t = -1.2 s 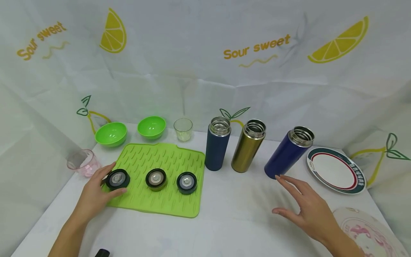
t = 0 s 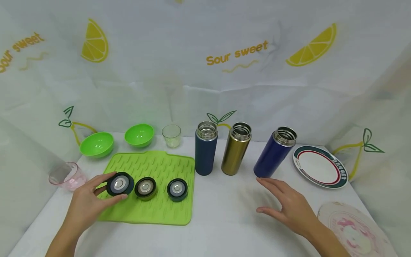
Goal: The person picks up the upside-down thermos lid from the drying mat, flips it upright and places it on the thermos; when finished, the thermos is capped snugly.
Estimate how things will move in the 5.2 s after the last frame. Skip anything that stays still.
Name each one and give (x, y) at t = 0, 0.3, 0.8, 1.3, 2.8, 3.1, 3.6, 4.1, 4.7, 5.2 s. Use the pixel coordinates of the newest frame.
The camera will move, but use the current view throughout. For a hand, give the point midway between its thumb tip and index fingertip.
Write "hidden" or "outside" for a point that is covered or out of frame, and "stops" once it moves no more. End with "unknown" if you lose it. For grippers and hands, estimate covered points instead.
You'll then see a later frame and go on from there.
dark blue thermos lid: (120, 185) (135, 183) (186, 180) (211, 179) (218, 177) (219, 174) (219, 173) (219, 174) (217, 174) (202, 176)
left hand: (126, 185) (141, 184) (192, 182) (218, 180) (219, 173) (219, 171) (220, 174) (222, 173) (222, 178) (209, 183)
right hand: (262, 195) (259, 193) (244, 185) (234, 177) (233, 184) (235, 184) (234, 173) (233, 176) (231, 179) (228, 165)

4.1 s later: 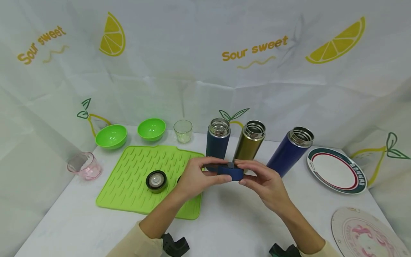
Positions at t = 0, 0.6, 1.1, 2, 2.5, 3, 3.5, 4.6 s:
dark blue thermos lid: (231, 172) (229, 172) (214, 174) (195, 158) (193, 127) (195, 125) (197, 129) (192, 135)
dark teal-blue thermos: (218, 146) (218, 146) (218, 146) (216, 145) (211, 149) (209, 150) stops
left hand: (234, 171) (234, 177) (220, 180) (200, 164) (196, 133) (197, 129) (199, 132) (200, 137)
right hand: (245, 175) (243, 178) (240, 163) (224, 145) (218, 147) (215, 146) (214, 147) (212, 150)

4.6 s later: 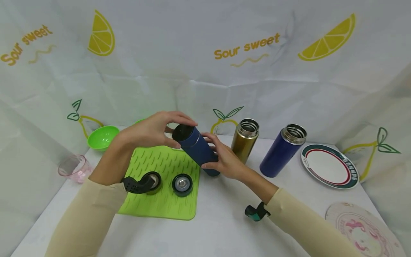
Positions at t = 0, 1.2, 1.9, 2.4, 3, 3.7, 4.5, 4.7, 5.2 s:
dark blue thermos lid: (186, 135) (187, 134) (187, 131) (187, 136) (187, 136) (202, 126) (214, 125) stops
dark teal-blue thermos: (202, 153) (202, 152) (202, 152) (202, 152) (201, 152) (204, 149) (211, 147) (211, 147) (210, 143)
left hand: (193, 137) (198, 134) (200, 130) (198, 140) (198, 141) (182, 137) (159, 177) (158, 179) (157, 183)
right hand: (206, 150) (207, 149) (207, 149) (207, 151) (208, 151) (213, 145) (219, 144) stops

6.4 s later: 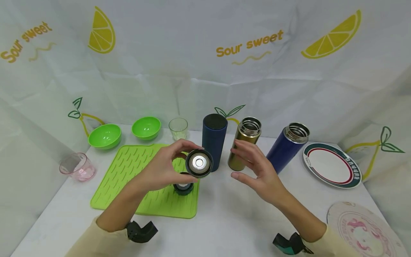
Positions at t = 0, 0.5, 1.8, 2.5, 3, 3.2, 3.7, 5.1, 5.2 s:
gold thermos lid: (199, 163) (221, 163) (234, 159) (230, 159) (230, 156) (231, 156) (230, 159) (222, 161) (221, 161)
left hand: (203, 165) (224, 165) (235, 157) (231, 157) (231, 159) (232, 159) (232, 160) (229, 168) (229, 168)
right hand: (240, 158) (242, 161) (246, 164) (245, 162) (246, 156) (246, 158) (244, 163) (257, 150) (261, 141)

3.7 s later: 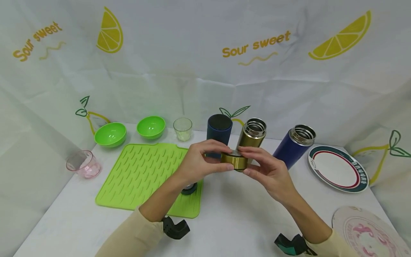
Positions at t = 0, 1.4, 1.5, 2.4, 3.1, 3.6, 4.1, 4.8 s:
gold thermos lid: (234, 160) (226, 161) (226, 161) (223, 164) (230, 156) (237, 150) (239, 153) (234, 158)
gold thermos: (250, 141) (250, 141) (250, 141) (248, 146) (249, 158) (249, 170) (251, 177) (250, 179)
left hand: (237, 160) (234, 168) (233, 169) (230, 172) (236, 163) (241, 159) (244, 163) (237, 168)
right hand: (249, 164) (262, 151) (266, 142) (255, 144) (256, 156) (254, 166) (257, 172) (255, 175)

